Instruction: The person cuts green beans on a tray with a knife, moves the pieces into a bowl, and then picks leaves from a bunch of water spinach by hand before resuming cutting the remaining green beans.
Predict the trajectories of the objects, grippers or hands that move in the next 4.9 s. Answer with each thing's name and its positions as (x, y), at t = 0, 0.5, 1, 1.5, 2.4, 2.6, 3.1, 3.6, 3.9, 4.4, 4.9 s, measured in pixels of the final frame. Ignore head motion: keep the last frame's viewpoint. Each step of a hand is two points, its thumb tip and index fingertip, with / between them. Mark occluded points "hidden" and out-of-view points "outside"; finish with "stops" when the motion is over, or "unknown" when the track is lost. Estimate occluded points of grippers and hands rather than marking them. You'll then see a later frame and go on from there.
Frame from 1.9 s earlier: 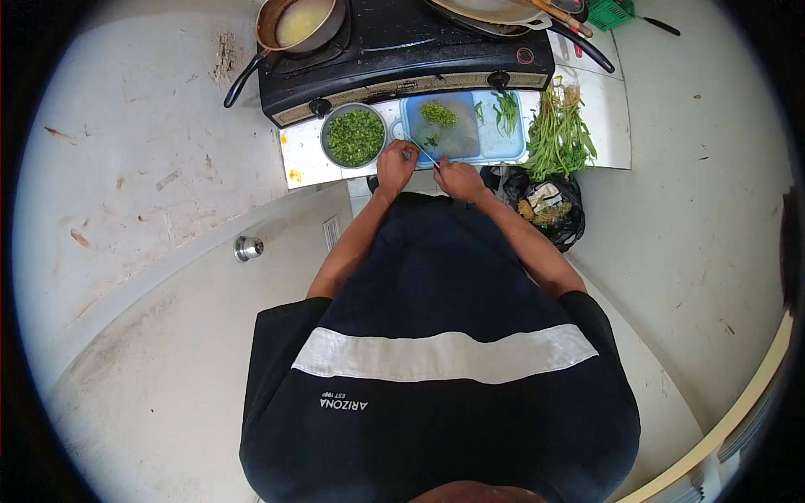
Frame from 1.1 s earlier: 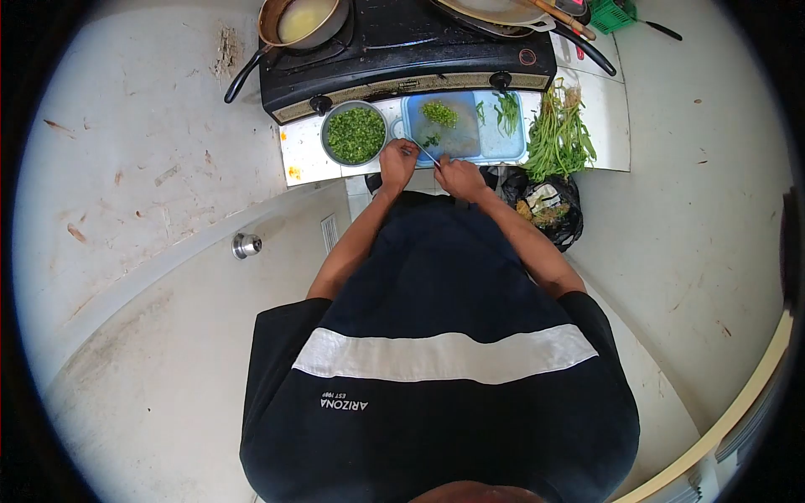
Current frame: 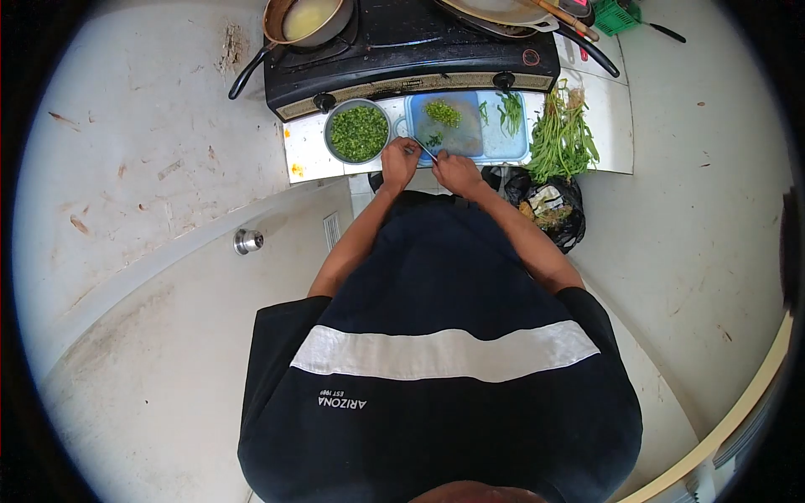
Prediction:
kitchen knife with red handle: (430, 155) (434, 158) (436, 152) (435, 157) (443, 142) (444, 142) (445, 143) (449, 141) (449, 132) (455, 134) (454, 128)
left hand: (418, 145)/(416, 143) (417, 145)/(416, 145) (419, 146)/(415, 145) (414, 148)/(408, 149) (427, 143)/(433, 123) (428, 149)/(434, 125) (436, 152)/(441, 125) (432, 147)/(435, 122) (432, 149)/(420, 112) (435, 155)/(423, 119) (436, 142)/(431, 129)
right hand: (434, 161)/(445, 158) (437, 164)/(449, 162) (440, 161)/(451, 159) (439, 165)/(449, 162) (449, 152)/(461, 146) (449, 152)/(461, 146) (450, 151)/(462, 144) (455, 151)/(465, 143) (452, 140)/(456, 151) (458, 131)/(458, 150) (460, 131)/(464, 148)

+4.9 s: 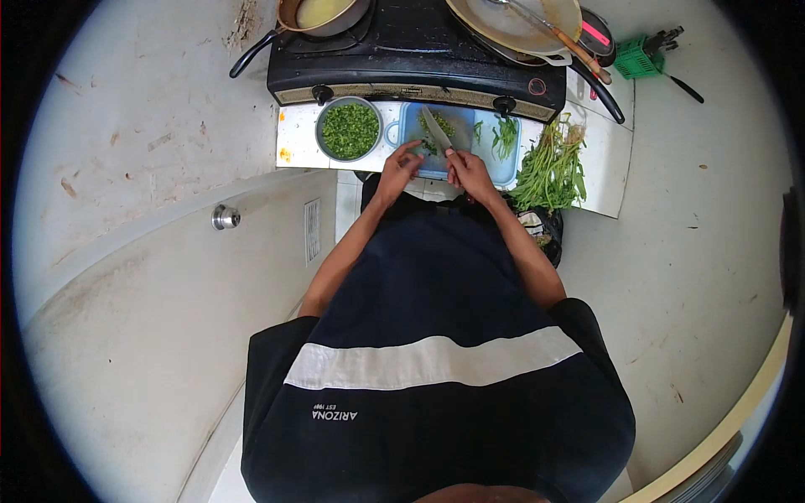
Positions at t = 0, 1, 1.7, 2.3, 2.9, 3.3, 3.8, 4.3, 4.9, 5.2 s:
kitchen knife with red handle: (444, 143) (443, 155) (448, 150) (451, 151) (449, 156) (449, 154) (503, 174) (522, 214) (519, 208) (520, 206)
left hand: (423, 154)/(421, 140) (412, 169)/(411, 148) (401, 170)/(403, 157) (410, 159)/(410, 144) (422, 152)/(426, 132) (427, 153)/(431, 129) (467, 136)/(472, 129) (508, 144)/(520, 142) stops
right hand: (448, 148)/(449, 165) (446, 161)/(453, 168) (450, 156)/(461, 155) (460, 160)/(470, 157) (455, 165)/(465, 160) (453, 167)/(464, 162) (501, 186)/(507, 192) (520, 213)/(516, 221) (517, 206)/(515, 215) (517, 205)/(517, 212)

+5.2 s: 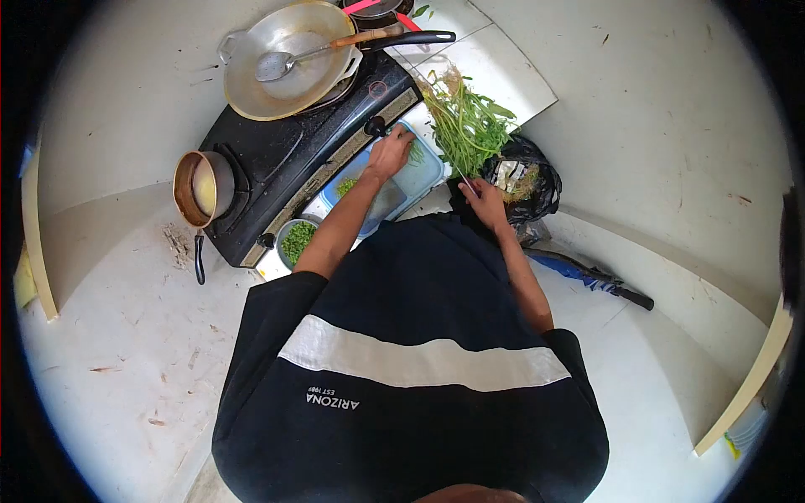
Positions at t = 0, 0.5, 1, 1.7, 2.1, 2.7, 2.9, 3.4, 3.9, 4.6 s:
kitchen knife with red handle: (465, 180) (463, 178) (454, 162) (410, 122) (444, 140) (458, 150) (460, 153) (450, 143) (436, 129) (400, 129)
left hand: (408, 142)/(413, 135) (408, 143)/(408, 138) (404, 143)/(402, 139) (406, 142)/(405, 138) (409, 153)/(412, 146) (421, 156)/(422, 152) (420, 147)/(421, 144) (416, 138)/(417, 136) (422, 137)/(423, 134) (394, 154)/(388, 140)
right hand: (461, 183)/(470, 186) (459, 182)/(468, 187) (449, 170)/(461, 169) (423, 138)/(427, 132) (442, 149)/(449, 144) (452, 159)/(460, 156) (451, 160)/(460, 158) (444, 155)/(452, 152) (429, 141)/(439, 135) (399, 152)/(403, 143)

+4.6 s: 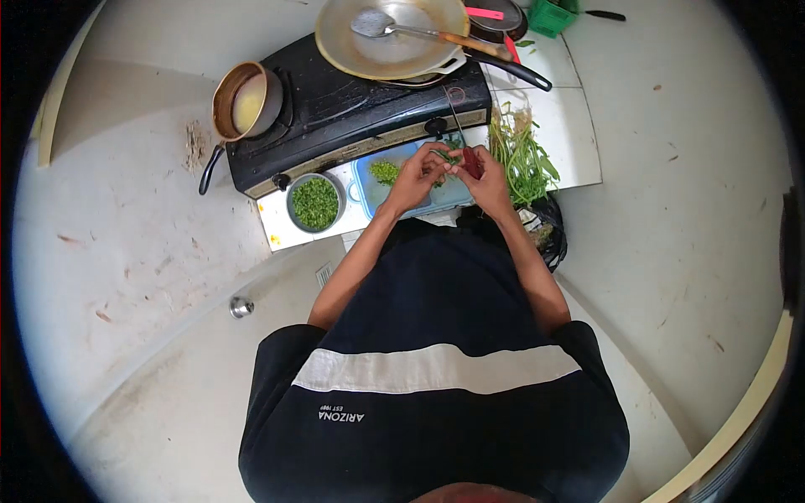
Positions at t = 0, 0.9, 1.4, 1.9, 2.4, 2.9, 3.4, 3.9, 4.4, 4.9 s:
kitchen knife with red handle: (464, 145) (400, 163) (406, 197) (401, 206) (398, 203) (395, 203) (398, 207) (400, 205) (392, 203) (398, 206)
small bunch of green stems and leaves: (444, 157) (385, 188) (371, 197) stops
left hand: (448, 164)/(448, 149) (381, 189)/(382, 186) (369, 195)/(369, 190) stops
right hand: (453, 165)/(460, 158) (401, 178)/(408, 171) (410, 208)/(422, 208) (406, 216)/(420, 211) stops

